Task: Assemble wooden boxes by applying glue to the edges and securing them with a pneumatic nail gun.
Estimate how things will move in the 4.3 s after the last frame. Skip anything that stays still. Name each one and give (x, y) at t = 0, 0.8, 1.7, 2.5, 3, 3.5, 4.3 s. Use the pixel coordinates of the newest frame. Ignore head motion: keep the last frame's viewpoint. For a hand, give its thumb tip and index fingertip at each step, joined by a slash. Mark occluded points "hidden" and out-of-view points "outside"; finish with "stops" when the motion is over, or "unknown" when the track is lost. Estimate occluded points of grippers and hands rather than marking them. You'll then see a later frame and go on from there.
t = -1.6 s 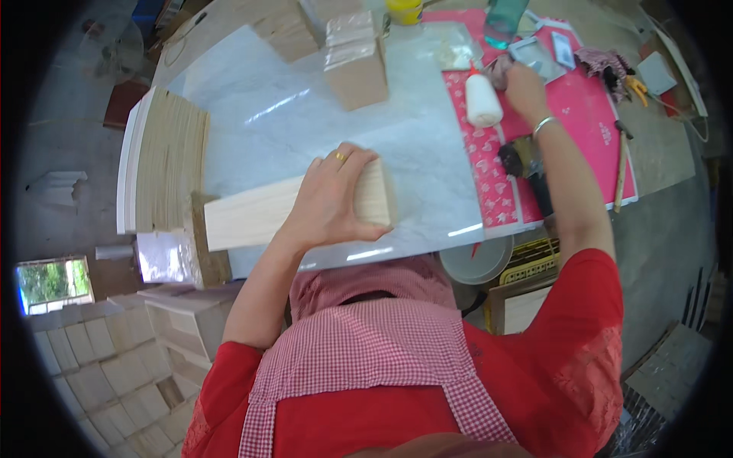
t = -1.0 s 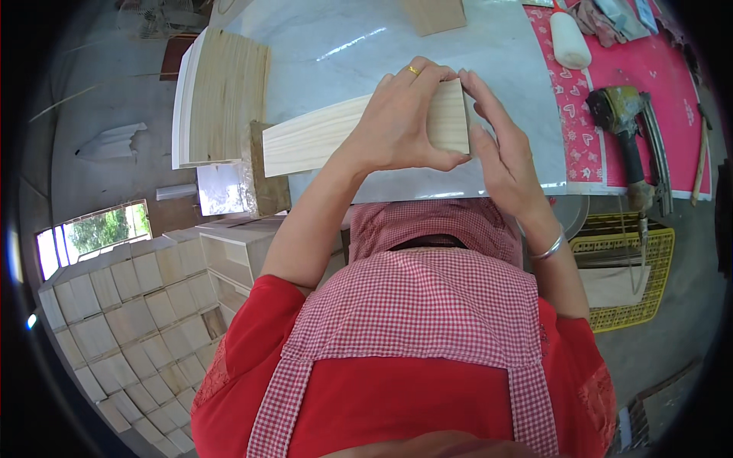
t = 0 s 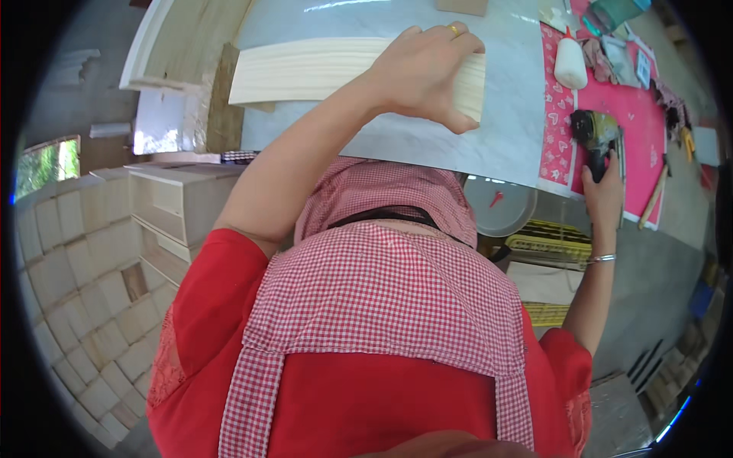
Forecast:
wooden box frame with two end pieces: (355, 71) (366, 61) (361, 67) (357, 68) (356, 89) (393, 110) (402, 109)
pneumatic nail gun: (597, 137) (575, 133) (577, 82) (570, 53) (641, 140) (612, 148) (588, 145)
white glue bottle with red nozzle: (570, 62) (570, 62) (570, 62) (570, 62) (570, 62) (570, 62) (580, 38)
left hand: (463, 118)/(475, 52) (478, 115)/(476, 58) (484, 118)/(470, 51) (487, 129)/(467, 58) (377, 77)/(364, 48) (414, 141)/(418, 121) (425, 111)/(427, 93)
right hand: (587, 165)/(611, 150) (576, 172)/(588, 131) (577, 125)/(589, 94) (574, 78)/(579, 58) (630, 169)/(647, 142) (605, 144)/(631, 132) (612, 66)/(615, 53)

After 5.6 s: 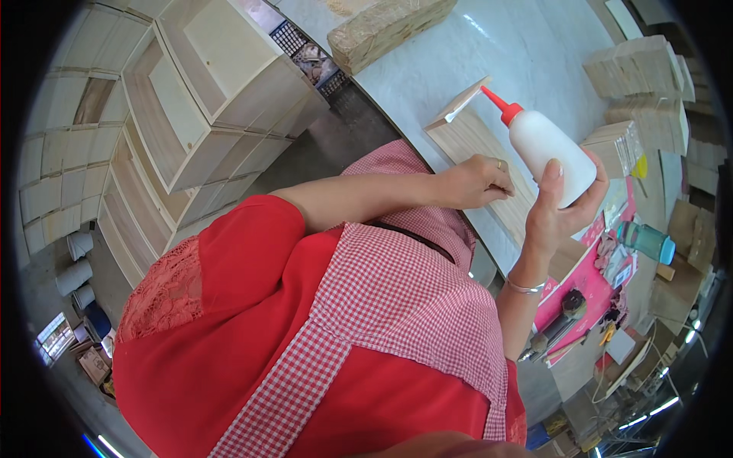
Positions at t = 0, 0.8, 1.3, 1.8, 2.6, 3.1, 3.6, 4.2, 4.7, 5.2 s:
wooden box frame with two end pieces: (502, 181) (497, 178) (495, 158) (492, 150) (493, 152) (507, 159) stops
long wooden side plank: hidden hidden hidden hidden hidden outside outside (597, 51) (601, 171) (577, 176)
white glue bottle with red nozzle: (547, 153) (601, 251) (584, 317) (575, 310) (583, 304) (598, 247) stops
left hand: (506, 199)/(509, 194) (490, 208)/(518, 175) (480, 167)/(515, 156) (479, 164)/(514, 151) (481, 166)/(514, 152) (500, 156)/(523, 149) outside outside (594, 183)/(644, 169) (567, 246)/(620, 220)
right hand: (554, 158)/(584, 151) (613, 279)/(617, 254) (591, 337)/(596, 320) (583, 325)/(592, 310) (587, 309)/(599, 306) (590, 244)/(596, 257) (589, 256)/(596, 264) (629, 247)/(633, 235) (616, 257)/(621, 244) (599, 247)/(602, 230)

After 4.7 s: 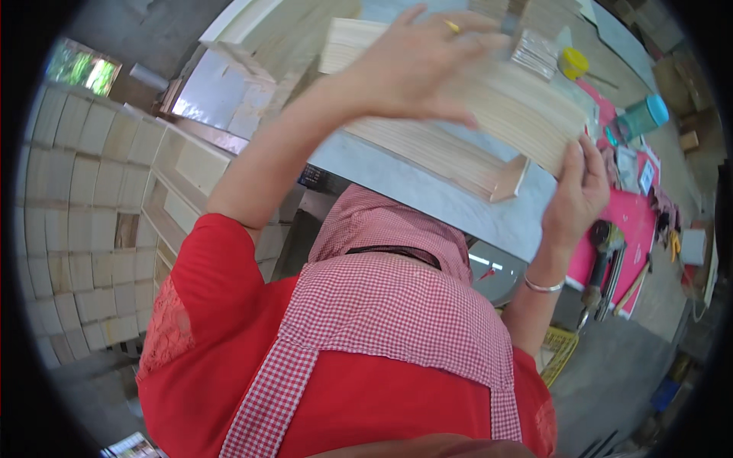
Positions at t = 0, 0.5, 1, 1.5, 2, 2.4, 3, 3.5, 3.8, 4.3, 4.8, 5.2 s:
wooden box frame with two end pieces: (421, 149) (421, 149) (432, 153) (407, 146) (409, 142) (408, 143) (415, 143) (414, 142) (418, 145) (412, 140) (404, 151) (408, 148)
long wooden side plank: (464, 86) (431, 108) (418, 124) (421, 127) (426, 127) (428, 129) (437, 129) (438, 129) (441, 130) (434, 127) (414, 120) (418, 115)
pneumatic nail gun: (604, 258) (604, 258) (604, 258) (604, 258) (604, 258) (604, 258) (604, 258) (604, 258) (604, 258) (604, 258) (609, 240) (617, 231)
left hand: (470, 101)/(496, 44) (508, 173)/(537, 107) (478, 180)/(506, 124) (480, 188)/(510, 138) (481, 188)/(510, 138) (481, 189)/(509, 139) (479, 184)/(507, 133) (478, 183)/(507, 132) (478, 186)/(503, 133) (479, 183)/(506, 131) (491, 187)/(515, 131) (493, 185)/(520, 132)
right hand: (573, 145)/(574, 130) (539, 149)/(536, 133) (490, 202)/(521, 154) (477, 200)/(506, 147) (475, 198)/(505, 148) (475, 199)/(505, 148) (466, 217)/(502, 182) (465, 211)/(501, 183) (477, 189)/(527, 158) (496, 241)/(529, 209) (597, 255)/(619, 250) (606, 251)/(613, 250)

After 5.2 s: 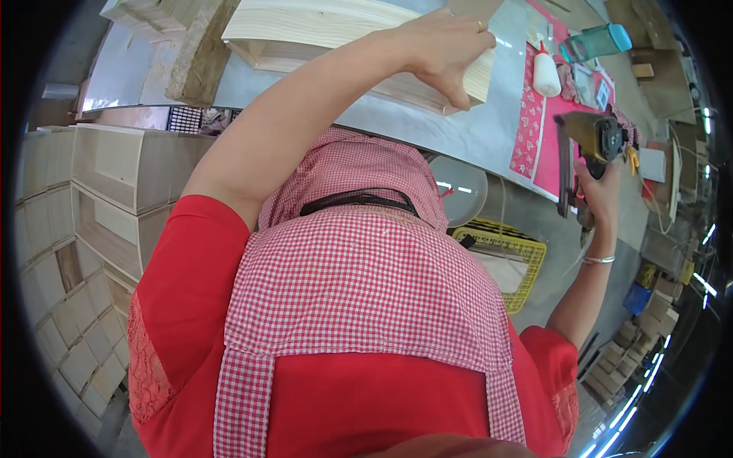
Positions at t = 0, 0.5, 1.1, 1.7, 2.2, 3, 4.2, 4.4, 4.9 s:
wooden box frame with two end pieces: (355, 66) (356, 67) (353, 66) (355, 67) (354, 66) (442, 87) (440, 80) (436, 77) (426, 75)
long wooden side plank: (364, 29) (362, 27) (361, 30) (357, 33) (356, 34) (451, 55) (471, 69) (465, 66) (453, 63)
pneumatic nail gun: (590, 147) (565, 125) (560, 114) (569, 70) (566, 61) (619, 158) (496, 1) (491, 4) (504, 7)
left hand: (459, 98)/(484, 43) (469, 97)/(480, 46) (469, 97)/(478, 45) (465, 102)/(460, 49) (464, 103)/(461, 50) (437, 116)/(430, 90) (410, 14)/(404, 24) (403, 19)/(409, 21) (397, 80)/(403, 9)
right hand: (580, 166)/(585, 165) (562, 150)/(571, 121) (556, 145)/(562, 118) (562, 95)/(572, 75) (561, 82)/(564, 72) (609, 179)/(618, 169) (504, 42)/(511, 10) (500, 48)/(505, 14) (511, 55)/(516, 20)

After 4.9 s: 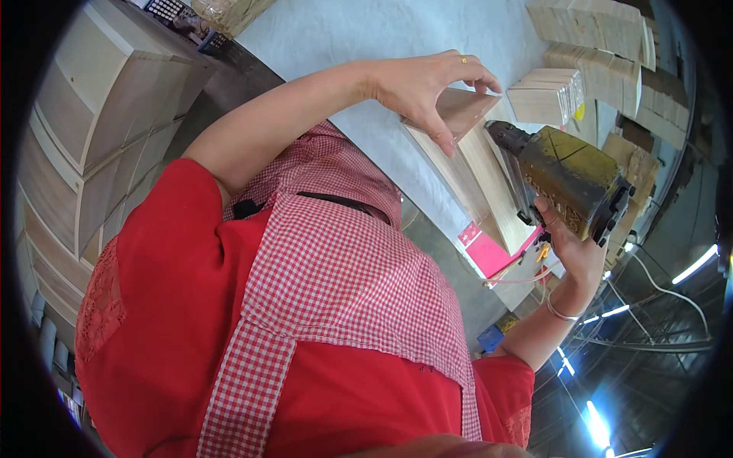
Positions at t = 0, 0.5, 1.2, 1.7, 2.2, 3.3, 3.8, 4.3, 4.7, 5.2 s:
wooden box frame with two end pieces: (470, 166) (471, 168) (471, 172) (476, 169) (475, 171) (474, 168) (474, 169) (471, 154) (459, 130) (453, 125)
long wooden side plank: (497, 177) (498, 180) (500, 180) (506, 172) (508, 175) (503, 169) (503, 170) (505, 152) (487, 118) (486, 112)
pneumatic nail gun: (564, 177) (564, 174) (575, 144) (551, 207) (523, 240) (519, 246) (518, 242) (586, 267) (525, 240) (531, 240)
left hand: (444, 151)/(496, 92) (445, 148)/(496, 96) (444, 148)/(495, 97) (437, 145)/(479, 79) (447, 122)/(480, 85) (451, 129)/(453, 120) (450, 130)/(454, 120) (429, 111)/(430, 93) (424, 50)/(401, 41) (429, 46)/(408, 30)
right hand: (537, 207)/(560, 186) (540, 205)/(563, 180) (556, 176)/(570, 162) (541, 208)/(563, 183) (524, 219)/(550, 190) (530, 211)/(554, 181) (524, 207)/(550, 173) (566, 249)/(576, 245) (501, 238)/(523, 233) (518, 205)/(534, 205)

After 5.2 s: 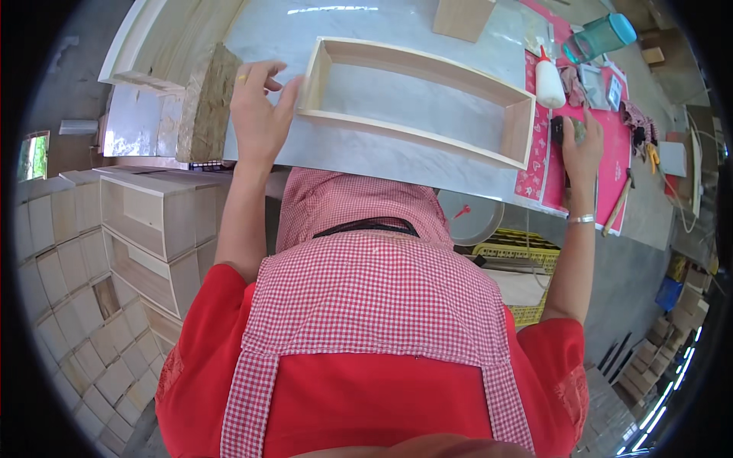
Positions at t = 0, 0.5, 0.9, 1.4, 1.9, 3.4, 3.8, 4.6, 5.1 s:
pneumatic nail gun: (569, 137) (563, 157) stops
white glue bottle with red nozzle: (549, 84) (572, 75) (435, 103) (376, 105) (385, 61) (560, 114) (584, 138) (585, 193) (492, 153)
left hand: (300, 75)/(289, 78) (271, 90)/(269, 103) (287, 104)/(279, 121) (294, 109)/(286, 121) (294, 112)/(287, 123) (290, 111)/(284, 122) (287, 111)/(280, 121) (284, 108)/(280, 115) (282, 109)/(273, 112)
right hand: (566, 120)/(584, 108) (563, 80)/(587, 85) (460, 104)/(484, 80) (391, 108)/(416, 69) (391, 64)/(424, 36) (569, 112)/(585, 113) (594, 134)/(605, 139) (597, 189)/(612, 184) (517, 154)/(533, 135)

